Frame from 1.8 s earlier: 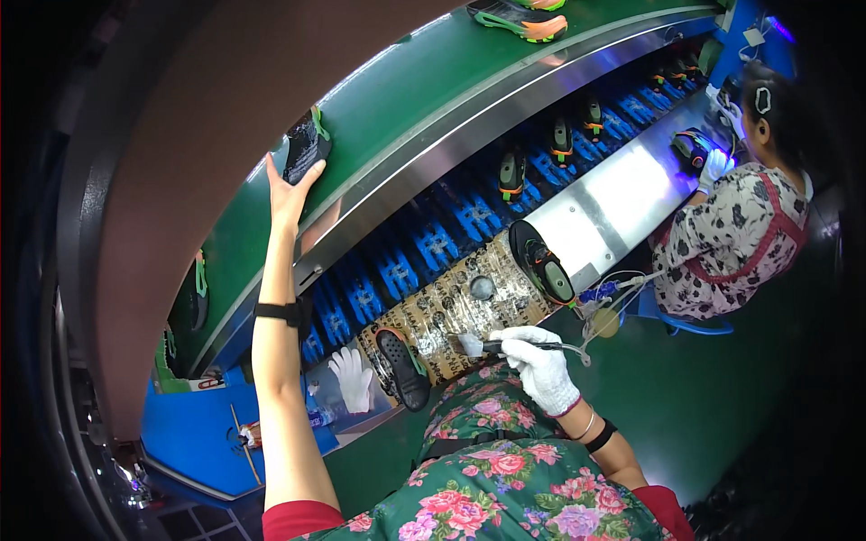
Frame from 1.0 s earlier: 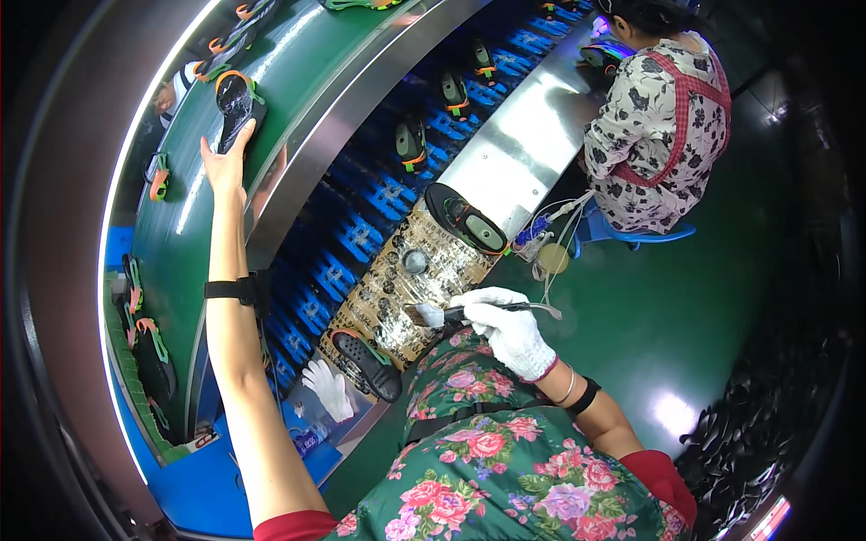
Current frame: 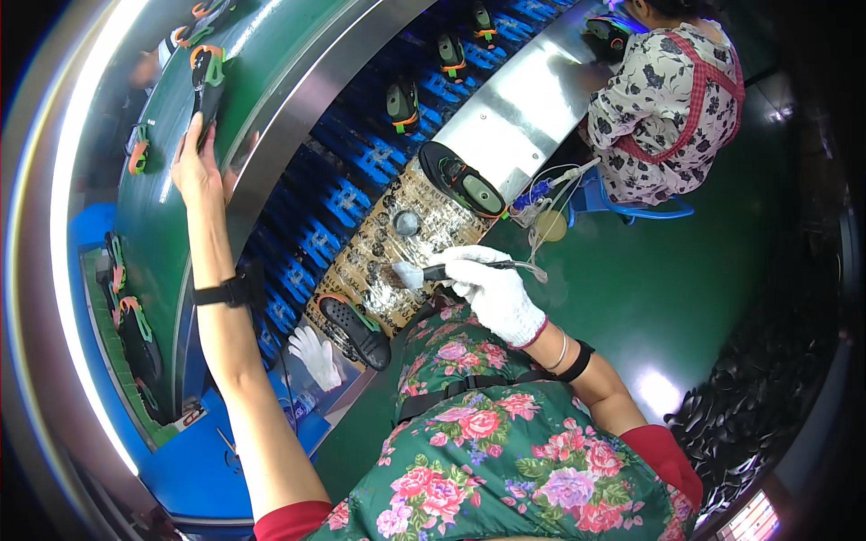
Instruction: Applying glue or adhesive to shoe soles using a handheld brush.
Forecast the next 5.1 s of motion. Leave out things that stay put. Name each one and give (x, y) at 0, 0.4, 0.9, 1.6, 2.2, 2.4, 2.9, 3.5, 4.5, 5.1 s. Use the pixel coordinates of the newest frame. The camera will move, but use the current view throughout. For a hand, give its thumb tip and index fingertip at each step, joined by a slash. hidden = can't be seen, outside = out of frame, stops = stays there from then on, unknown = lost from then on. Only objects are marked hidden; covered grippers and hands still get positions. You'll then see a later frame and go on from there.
glue brush with black handle and feed tube: (441, 272) (453, 244) (437, 240) (422, 250) (420, 248) (420, 251) (429, 252) (435, 243) (479, 259) (461, 262)
black shoe sole with green and orange trim: (207, 92) (206, 254) (315, 332) (359, 314) stops
black shoe sole with green and orange trim: (355, 331) (355, 331) (355, 331) (355, 331) (355, 331) (348, 335) (324, 359) (322, 360) (328, 373) (328, 373)
black shoe sole with green and orange trim: outside outside outside outside outside outside outside outside outside (252, 134)
left hand: (198, 123)/(194, 124) (234, 350)/(214, 304) (349, 363)/(337, 352) (406, 332)/(370, 338) (401, 346)/(368, 353) (383, 348)/(343, 358) (354, 362)/(332, 378) (353, 362)/(328, 379) outside (228, 192)/(227, 179)
right hand: (455, 270)/(441, 261) (471, 238)/(459, 226) (453, 228)/(441, 218) (433, 238)/(422, 229) (434, 236)/(423, 228) (433, 239)/(422, 231) (442, 241)/(435, 229) (449, 233)/(440, 220) (494, 263)/(490, 253) (480, 258)/(467, 246)

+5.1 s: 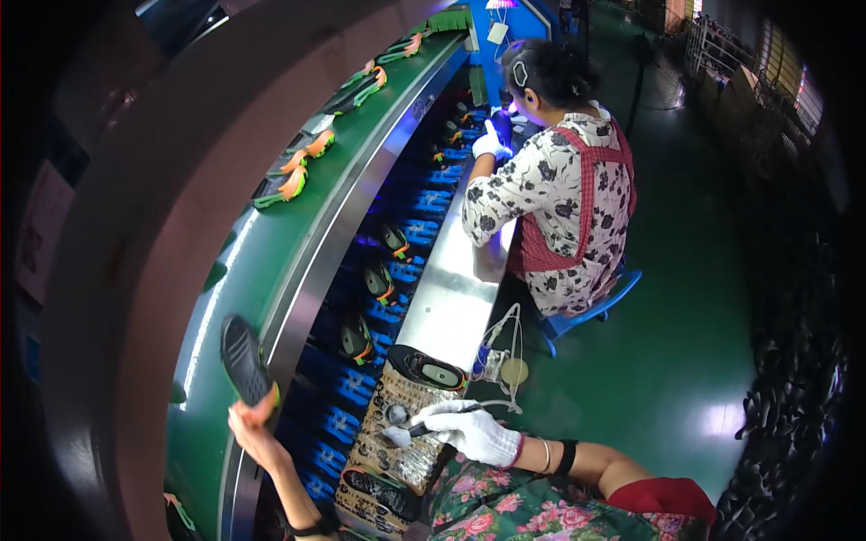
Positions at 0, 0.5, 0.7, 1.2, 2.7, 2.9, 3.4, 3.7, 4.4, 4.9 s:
glue brush with black handle and feed tube: (419, 430) (385, 437) (378, 439) (365, 425) (352, 457) (360, 482) (368, 485) (370, 485) (380, 483) (388, 476)
black shoe sole with green and orange trim: (249, 368) (350, 446) (395, 450) (379, 452) (373, 455) (363, 465) (354, 464) (342, 461) (333, 455) (327, 452)
left hand: (242, 408)/(241, 399) (348, 455)/(362, 445) (368, 465)/(384, 438) (343, 469)/(363, 428) (367, 473)/(391, 443) (345, 486)/(382, 449) (325, 489)/(381, 453) (316, 485)/(371, 450) (303, 484)/(355, 441) (304, 466)/(346, 437)
right hand: (433, 422)/(421, 417) (400, 431)/(385, 427) (396, 442)/(383, 430) (390, 441)/(371, 431) (391, 483)/(368, 478) (388, 490)/(370, 484) (404, 502)/(384, 497) (402, 503)/(385, 497) (413, 491)/(400, 486) (418, 484)/(405, 478)

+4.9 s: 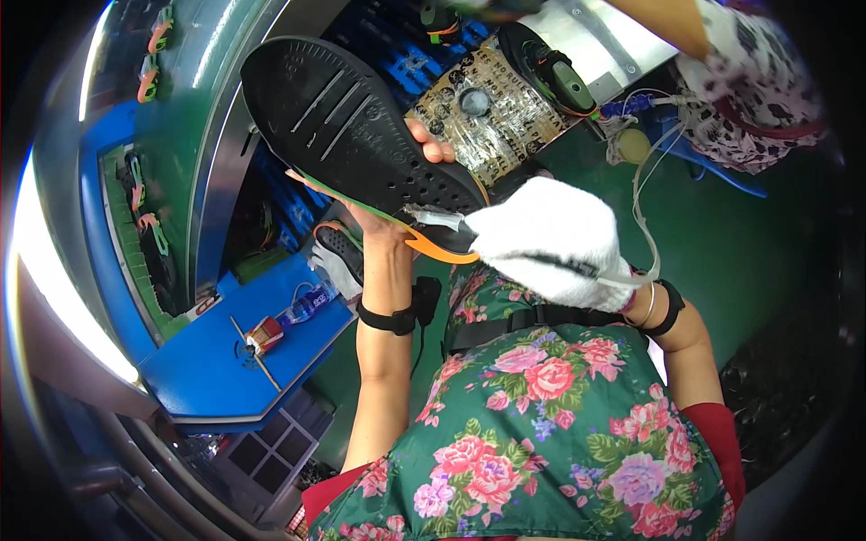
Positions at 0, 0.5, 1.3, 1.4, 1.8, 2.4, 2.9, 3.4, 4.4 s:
glue brush with black handle and feed tube: (457, 223) (452, 237) (456, 233) (449, 238) (444, 236) (472, 215) (495, 207) (467, 239) (507, 152)
black shoe sole with green and orange trim: (360, 146) (349, 135) (339, 131) (341, 130) (355, 121) (364, 115) (360, 110) (419, 120) (453, 140)
left hand: (310, 165)/(403, 125) (279, 177)/(392, 115) (286, 163)/(396, 116) (273, 176)/(391, 111) (280, 169)/(406, 98) (295, 149)/(418, 96) (298, 136)/(416, 90) (308, 110)/(449, 59) (417, 119)/(481, 110)
right hand: (498, 256)/(487, 244) (500, 269)/(482, 254) (495, 275)/(479, 262) (488, 280)/(471, 268) (483, 283)/(465, 273) (511, 259)/(498, 243) (523, 239)/(514, 220) (514, 269)/(494, 259) (535, 166)/(524, 144)

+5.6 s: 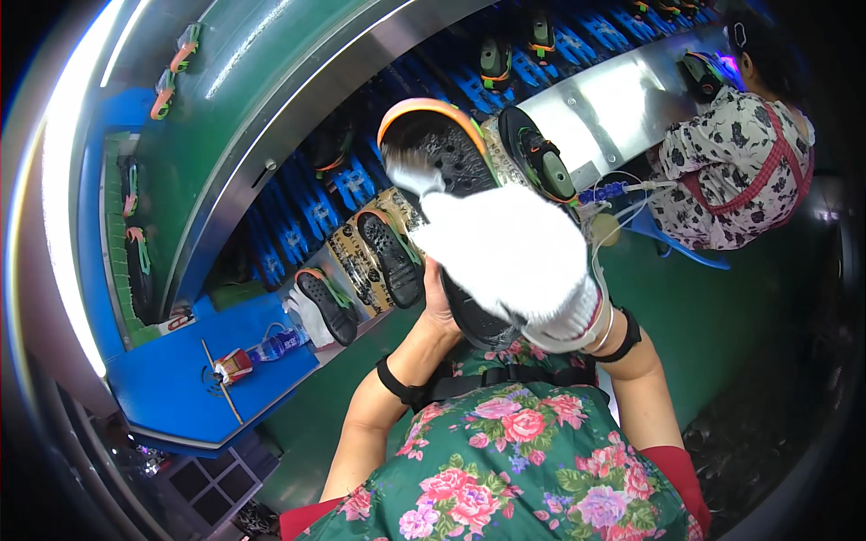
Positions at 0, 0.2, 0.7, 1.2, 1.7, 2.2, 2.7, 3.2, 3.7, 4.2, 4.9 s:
glue brush with black handle and feed tube: (425, 187) (436, 190) (418, 230) (448, 216) (434, 273) (455, 238) (443, 300) (456, 333) (449, 300) (485, 152) (537, 245)
black shoe sole with green and orange trim: (449, 192) (439, 218) (415, 196) (389, 187) (379, 177) (384, 164) (413, 173) (460, 199) (454, 185) (461, 213) (288, 230)
left hand: (418, 239)/(481, 218) (405, 237)/(474, 213) (382, 214)/(451, 182) (367, 199)/(443, 155) (363, 184)/(415, 133) (333, 188)/(422, 132) (342, 184)/(454, 152) (390, 179)/(462, 178) (386, 173)/(455, 173) (414, 209)/(480, 204) (265, 265)/(303, 196)
right hand: (471, 265)/(438, 232) (472, 267)/(451, 238) (464, 282)/(443, 260) (477, 273)/(458, 252) (476, 308)/(460, 287) (485, 281)/(475, 266) (482, 333)/(468, 319) (492, 353)/(476, 344) (486, 330)/(476, 320) (508, 206)/(492, 191) (559, 248)/(549, 229)

